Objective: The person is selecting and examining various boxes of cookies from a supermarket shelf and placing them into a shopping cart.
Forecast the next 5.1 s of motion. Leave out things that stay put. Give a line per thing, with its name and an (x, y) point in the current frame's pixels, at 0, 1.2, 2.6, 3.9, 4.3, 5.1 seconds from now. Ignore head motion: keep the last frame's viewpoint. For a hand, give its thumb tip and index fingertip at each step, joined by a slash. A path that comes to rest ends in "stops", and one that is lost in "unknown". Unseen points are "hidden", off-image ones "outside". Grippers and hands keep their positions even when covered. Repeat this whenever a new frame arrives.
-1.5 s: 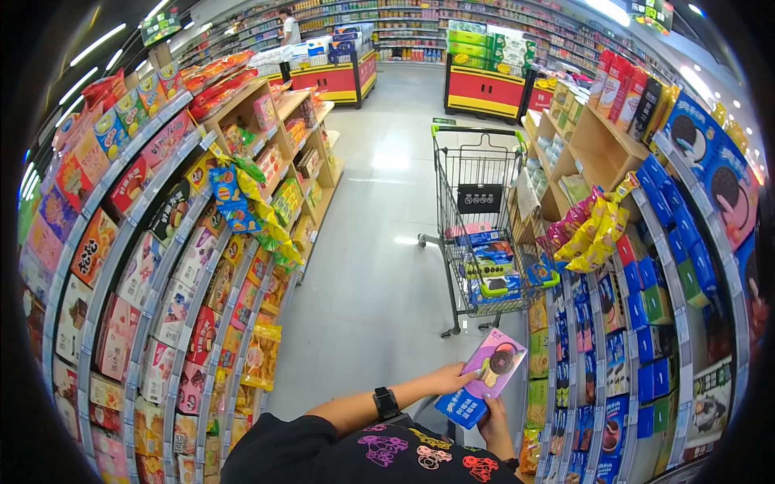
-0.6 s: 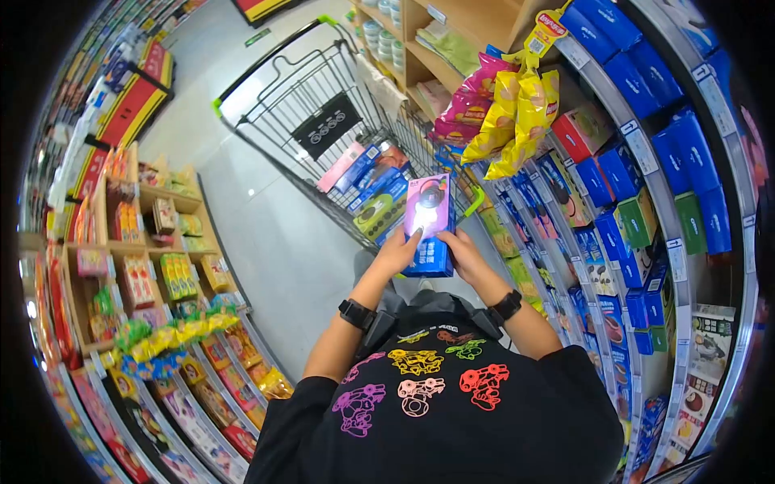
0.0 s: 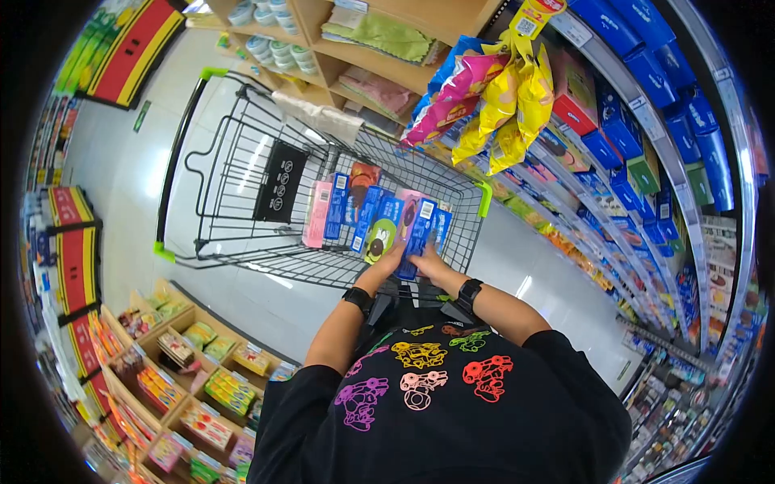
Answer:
pink and blue Oreo box: (414, 232) (428, 241) stops
lime green and blue Oreo box: hidden (678, 253) (674, 253) (671, 294) (660, 311) (576, 409)
left hand: (405, 242)/(410, 240) (572, 326)/(572, 322) (660, 250)/(658, 244) (670, 281)/(668, 270) (665, 309)/(663, 290) (575, 431)/(563, 410)
right hand: (408, 256)/(416, 243) (576, 340)/(572, 336) (677, 263)/(674, 250) (660, 320)/(669, 300) (648, 325)/(657, 300) (581, 395)/(559, 395)

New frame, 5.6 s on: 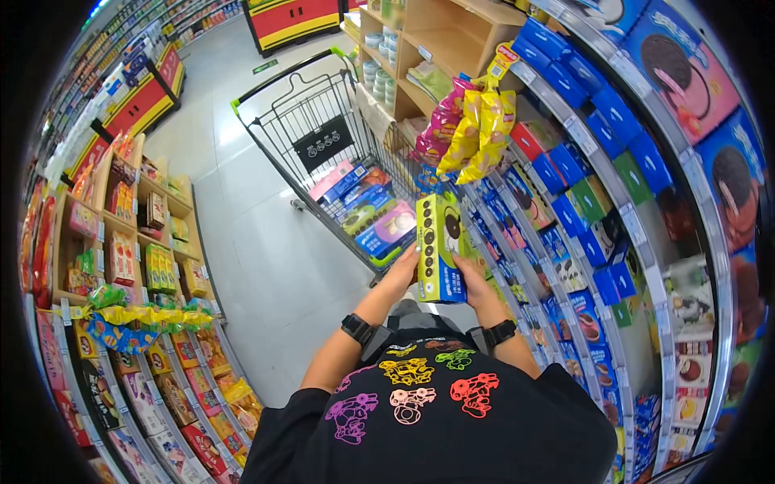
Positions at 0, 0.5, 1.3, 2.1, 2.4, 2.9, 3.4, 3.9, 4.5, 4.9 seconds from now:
lime green and blue Oreo box: (441, 248) (413, 219) (381, 201) (377, 208) (381, 217) (381, 217) hidden hidden hidden hidden
pale green box with yellow cookie picture: (625, 311) (625, 311) (625, 311) (625, 311) (625, 311) (625, 311) (625, 311) (624, 312) (633, 336) (626, 372)
left hand: (420, 251)/(428, 240) (401, 215)/(409, 217) (366, 210)/(361, 208) (373, 225)/(371, 222) (421, 254)/(424, 250) (492, 331)/(494, 329) (572, 311)/(576, 322) (577, 328)/(574, 337) (608, 337)/(614, 338) (616, 355)/(620, 355)
right hand: (453, 257)/(441, 255) (420, 217)/(418, 222) (375, 210)/(379, 207) (375, 225)/(376, 223) (446, 284)/(442, 279) (503, 363)/(497, 356) (614, 335)/(604, 326) (633, 315)/(617, 314) (631, 351)/(620, 347) (608, 400)/(603, 394)

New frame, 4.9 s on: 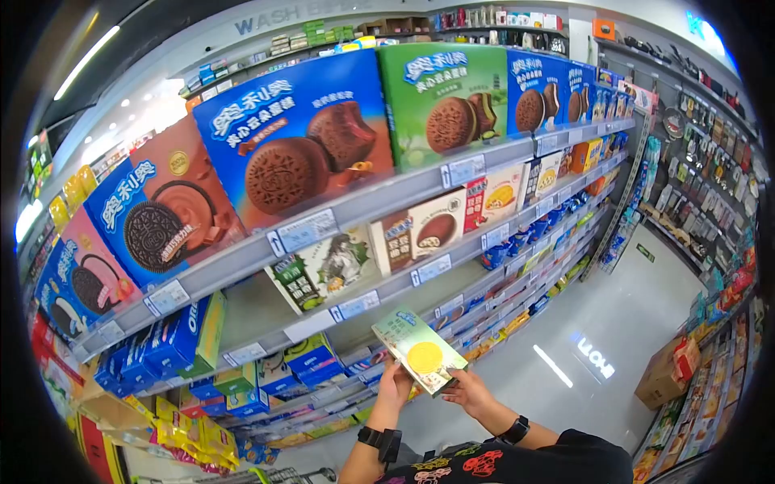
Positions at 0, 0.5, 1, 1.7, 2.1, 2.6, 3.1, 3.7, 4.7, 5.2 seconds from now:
pale green box with yellow cookie picture: (419, 351) (407, 400) outside outside outside outside stops
left hand: (398, 363)/(403, 348) (399, 424)/(377, 403) outside outside outside outside outside outside (301, 366)/(277, 345) (314, 378)/(288, 351)
right hand: (453, 371)/(447, 371) (458, 412)/(444, 398) outside outside outside outside outside outside (337, 328)/(339, 325) (323, 343)/(326, 328)

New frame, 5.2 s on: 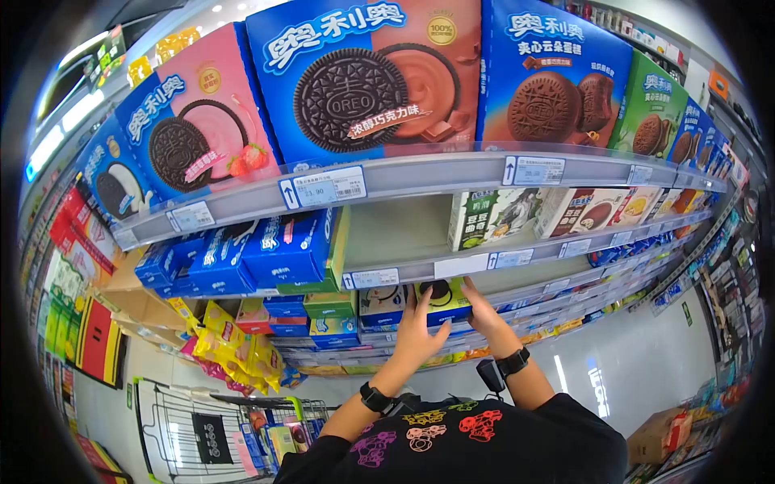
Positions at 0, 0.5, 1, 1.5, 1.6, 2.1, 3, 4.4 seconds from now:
lime green and blue Oreo box: (443, 300) (486, 356) (423, 455) outside outside outside (297, 450) (298, 457)
left hand: (446, 324)/(429, 287) (495, 409)/(481, 384) (421, 466)/(380, 453) outside outside outside (288, 458)/(289, 458) (401, 457)/(395, 448)
right hand: (460, 287)/(458, 272) (506, 388)/(509, 341) (465, 478)/(446, 433) outside outside outside (302, 455)/(306, 451) (428, 451)/(427, 449)

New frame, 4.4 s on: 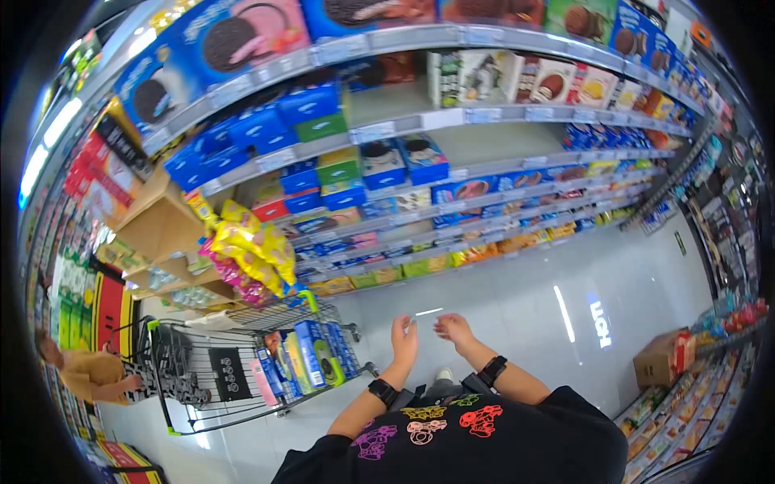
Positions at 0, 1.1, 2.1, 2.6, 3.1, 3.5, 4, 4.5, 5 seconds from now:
light blue Oreo box with cartoon picture: (423, 157) (426, 167) (435, 288) (361, 353) (322, 357) (281, 352) (293, 360) (301, 363) (290, 357)
left hand: (415, 323)/(408, 315) (411, 174)/(428, 177) (442, 297)/(443, 302) (367, 374)/(365, 368) (320, 378)/(319, 377) (271, 362)/(268, 369) (267, 371)/(275, 372) (279, 369)/(285, 373) (286, 355)/(284, 354)
right hand: (440, 317)/(439, 319) (444, 159)/(439, 163) (450, 274)/(441, 282) (367, 345)/(364, 351) (317, 351)/(318, 355) (270, 344)/(271, 349) (277, 363)/(280, 361) (287, 373)/(295, 368) (321, 364)/(322, 361)

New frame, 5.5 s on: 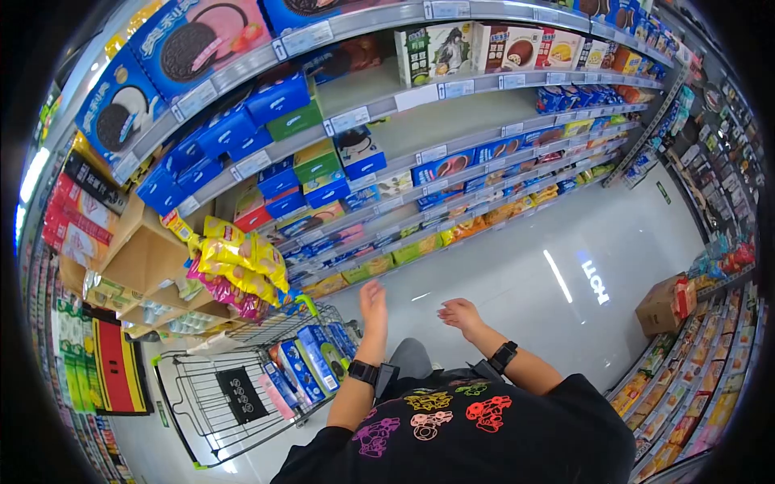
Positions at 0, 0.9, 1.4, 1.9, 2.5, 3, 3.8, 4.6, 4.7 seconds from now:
blue and white Oreo box: (360, 151) (362, 157) (393, 156) (446, 217) (403, 352) (361, 440) (301, 362) (302, 372) (302, 372)
left hand: (382, 290)/(375, 282) (381, 191)/(378, 188) (372, 178)/(388, 176) (444, 231)/(439, 232) (404, 365)/(403, 363) (369, 451)/(366, 443) (323, 384)/(298, 378) (307, 412)/(297, 412) (310, 415)/(301, 416)
right hand: (448, 305)/(444, 304) (374, 150)/(380, 143) (415, 158)/(413, 145) (481, 247)/(469, 225) (415, 343)/(406, 348) (354, 440)/(353, 440) (298, 363)/(301, 359) (313, 379)/(323, 363) (318, 382)/(325, 370)

